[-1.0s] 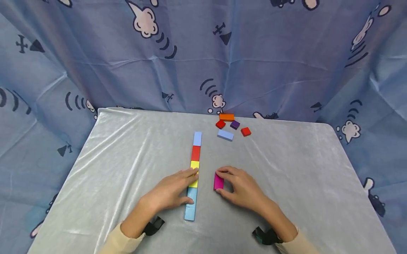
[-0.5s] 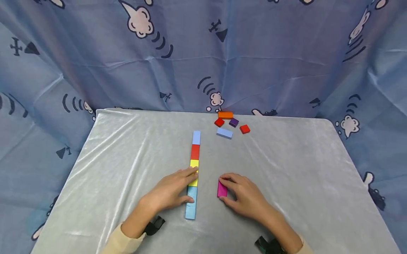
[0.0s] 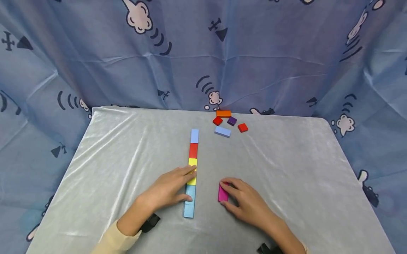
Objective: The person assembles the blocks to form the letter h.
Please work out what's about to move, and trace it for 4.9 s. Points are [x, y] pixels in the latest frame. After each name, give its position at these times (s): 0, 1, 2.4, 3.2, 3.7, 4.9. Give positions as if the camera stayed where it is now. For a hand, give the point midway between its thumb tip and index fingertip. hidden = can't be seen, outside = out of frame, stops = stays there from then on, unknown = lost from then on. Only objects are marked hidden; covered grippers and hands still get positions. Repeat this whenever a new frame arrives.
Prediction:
magenta rectangular block: [223, 193] [228, 200] [229, 205] stops
right hand: [227, 193] [232, 201] [233, 205] [235, 208] [235, 209] [237, 187]

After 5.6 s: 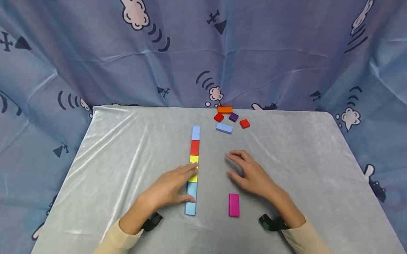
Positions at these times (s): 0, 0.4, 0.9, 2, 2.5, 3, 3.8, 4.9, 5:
periwinkle blue rectangular block: [224, 128] [224, 128] [224, 128] [223, 127] [223, 128] [222, 132] [226, 136] [228, 150] [229, 152]
right hand: [233, 164] [234, 152] [231, 143] [225, 136] [225, 134] [225, 136] [230, 135] [233, 150] [233, 152]

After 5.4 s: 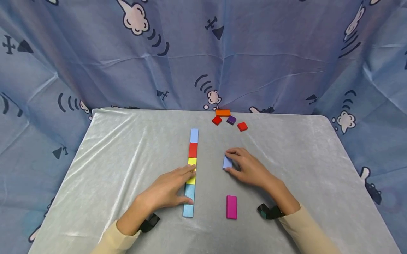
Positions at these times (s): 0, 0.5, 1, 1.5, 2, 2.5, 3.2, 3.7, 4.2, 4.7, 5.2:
periwinkle blue rectangular block: [228, 162] [230, 170] [231, 176] [231, 180] [232, 184] stops
right hand: [232, 162] [235, 170] [235, 176] [235, 179] [236, 184] [236, 186] [236, 190] [236, 194] [236, 194] [236, 191] [238, 177]

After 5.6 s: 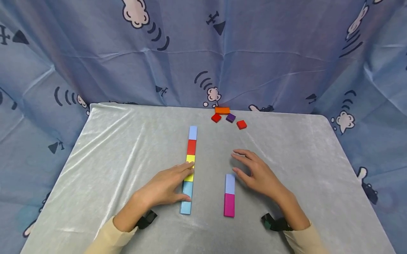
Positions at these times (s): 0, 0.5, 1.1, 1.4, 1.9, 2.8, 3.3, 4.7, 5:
small red square block: [242, 124] [242, 124] [242, 124] [242, 124] [241, 125] [239, 131] stops
right hand: [240, 163] [245, 148] [246, 137] [246, 132] [245, 129] [244, 131] stops

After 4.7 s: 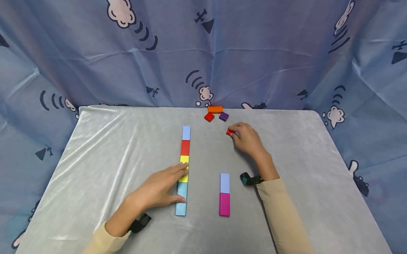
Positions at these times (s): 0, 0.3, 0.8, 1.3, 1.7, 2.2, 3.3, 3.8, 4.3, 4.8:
small red square block: [231, 132] [231, 132] [230, 132] [228, 139] [226, 150] [224, 159] [224, 168] stops
right hand: [237, 131] [237, 130] [237, 132] [233, 138] [232, 150] [230, 159] [230, 168] [230, 171] [230, 173] [229, 182]

